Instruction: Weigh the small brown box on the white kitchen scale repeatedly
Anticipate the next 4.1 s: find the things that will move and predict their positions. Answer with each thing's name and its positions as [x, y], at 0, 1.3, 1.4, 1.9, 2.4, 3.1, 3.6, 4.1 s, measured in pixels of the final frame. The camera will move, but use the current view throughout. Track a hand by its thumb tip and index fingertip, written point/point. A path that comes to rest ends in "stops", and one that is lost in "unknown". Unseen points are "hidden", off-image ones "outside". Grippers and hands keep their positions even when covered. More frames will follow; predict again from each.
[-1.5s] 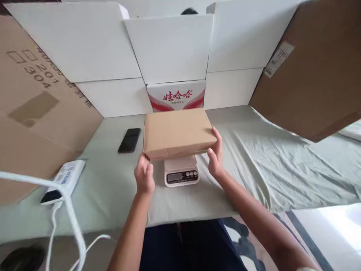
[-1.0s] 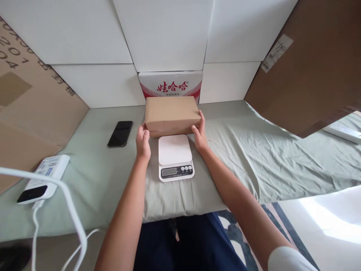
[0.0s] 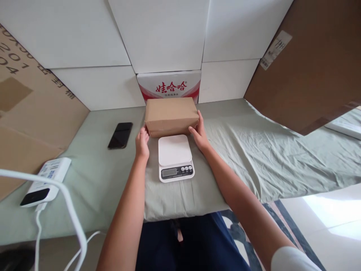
small brown cardboard box: [171, 117] [173, 138] [173, 137] [170, 113] [171, 118] [174, 131] [172, 138] [171, 136]
left hand: [141, 129]/[148, 123] [134, 168]/[140, 150] [135, 169]/[142, 151] [142, 128]/[149, 123] [130, 128]/[137, 122] [140, 162]/[143, 144] [140, 171]/[143, 153] [137, 169]/[140, 149]
right hand: [190, 127]/[198, 110] [200, 152]/[206, 132] [200, 151]/[205, 132] [192, 121]/[196, 105] [193, 123]/[199, 110] [198, 149]/[206, 127] [199, 152]/[205, 131] [200, 149]/[205, 127]

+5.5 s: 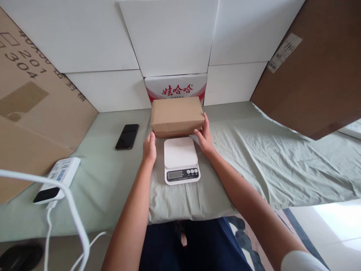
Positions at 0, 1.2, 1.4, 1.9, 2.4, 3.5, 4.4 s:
small brown cardboard box: [177, 117] [179, 139] [179, 139] [179, 139] [179, 138] [179, 138] [179, 120]
left hand: [151, 132]/[158, 129] [147, 168]/[150, 154] [147, 168]/[150, 153] [147, 167]/[149, 153] [147, 168]/[150, 153] [147, 170]/[148, 153] [152, 131]/[156, 128]
right hand: [194, 129]/[203, 113] [206, 154]/[212, 135] [206, 153]/[211, 134] [206, 151]/[211, 132] [207, 151]/[211, 134] [208, 152]/[211, 133] [196, 124]/[202, 113]

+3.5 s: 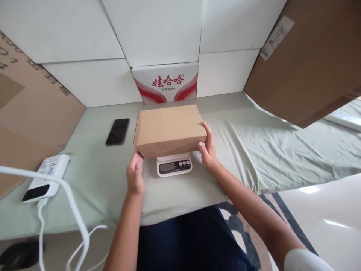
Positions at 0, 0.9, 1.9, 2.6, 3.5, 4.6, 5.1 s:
small brown cardboard box: [169, 131] [170, 114] [169, 114] [169, 114] [169, 134] [168, 134] [167, 115]
left hand: [138, 164]/[139, 148] [143, 125]/[148, 123] [142, 125]/[148, 124] [143, 125]/[149, 121] [135, 165]/[137, 151] [134, 164]/[138, 148] [138, 122]/[145, 117]
right hand: [199, 144]/[202, 125] [188, 117]/[193, 105] [187, 117]/[193, 105] [186, 118]/[193, 105] [194, 149]/[201, 127] [200, 146]/[203, 124] [190, 118]/[193, 102]

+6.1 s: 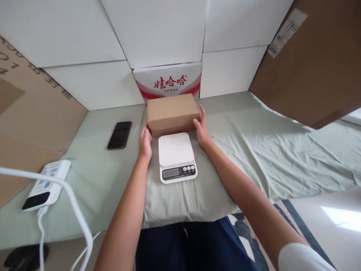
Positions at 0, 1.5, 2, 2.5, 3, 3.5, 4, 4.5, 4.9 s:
small brown cardboard box: [173, 114] [175, 137] [172, 138] [173, 137] [173, 137] [171, 125] [170, 114] stops
left hand: [146, 127]/[150, 121] [146, 174]/[147, 154] [144, 169]/[145, 152] [127, 175]/[129, 152] [127, 175]/[130, 152] [128, 161]/[134, 142] [140, 131]/[147, 123] [110, 131]/[121, 122] [133, 129]/[143, 123]
right hand: [194, 119]/[199, 104] [201, 153]/[211, 129] [201, 152]/[208, 129] [226, 144]/[238, 122] [218, 142]/[223, 122] [206, 140]/[208, 117] [192, 120]/[193, 107] [201, 116]/[206, 104] [193, 121]/[195, 107]

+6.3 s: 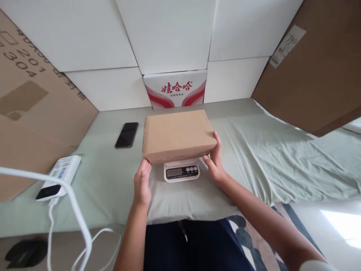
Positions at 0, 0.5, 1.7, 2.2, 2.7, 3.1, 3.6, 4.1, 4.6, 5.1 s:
small brown cardboard box: [179, 137] [178, 136] [176, 116] [176, 115] [178, 135] [179, 136] [176, 106] [178, 116] [176, 116] [178, 121]
left hand: [141, 170]/[148, 152] [140, 168]/[146, 151] [144, 125]/[149, 121] [142, 145]/[147, 130] [143, 169]/[146, 150] [145, 169]/[144, 150] [150, 133]/[148, 117] [153, 127]/[152, 120] [156, 128]/[158, 122] [156, 154]/[149, 134]
right hand: [203, 155]/[213, 131] [206, 153]/[213, 130] [199, 122]/[202, 109] [199, 138]/[211, 115] [205, 153]/[211, 130] [209, 150]/[214, 129] [206, 118]/[209, 99] [200, 118]/[202, 107] [196, 121]/[199, 108] [203, 139]/[213, 115]

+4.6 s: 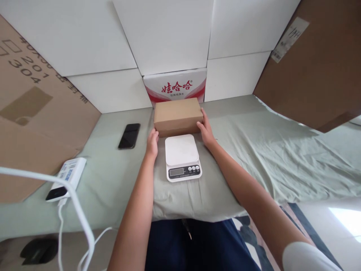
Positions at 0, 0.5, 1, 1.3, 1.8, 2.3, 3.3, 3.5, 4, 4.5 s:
small brown cardboard box: [178, 117] [179, 122] [181, 137] [180, 137] [180, 137] [180, 137] [179, 118] stops
left hand: [158, 129]/[160, 123] [159, 155]/[151, 136] [158, 174]/[151, 150] [157, 173]/[151, 150] [158, 172]/[152, 151] [159, 172]/[151, 150] [160, 135]/[157, 124] [158, 136]/[154, 123] [159, 134]/[157, 124] [160, 135]/[161, 128]
right hand: [197, 121]/[200, 108] [204, 139]/[214, 115] [206, 152]/[213, 130] [207, 151]/[212, 130] [208, 151]/[213, 129] [208, 151]/[212, 128] [198, 122]/[201, 109] stops

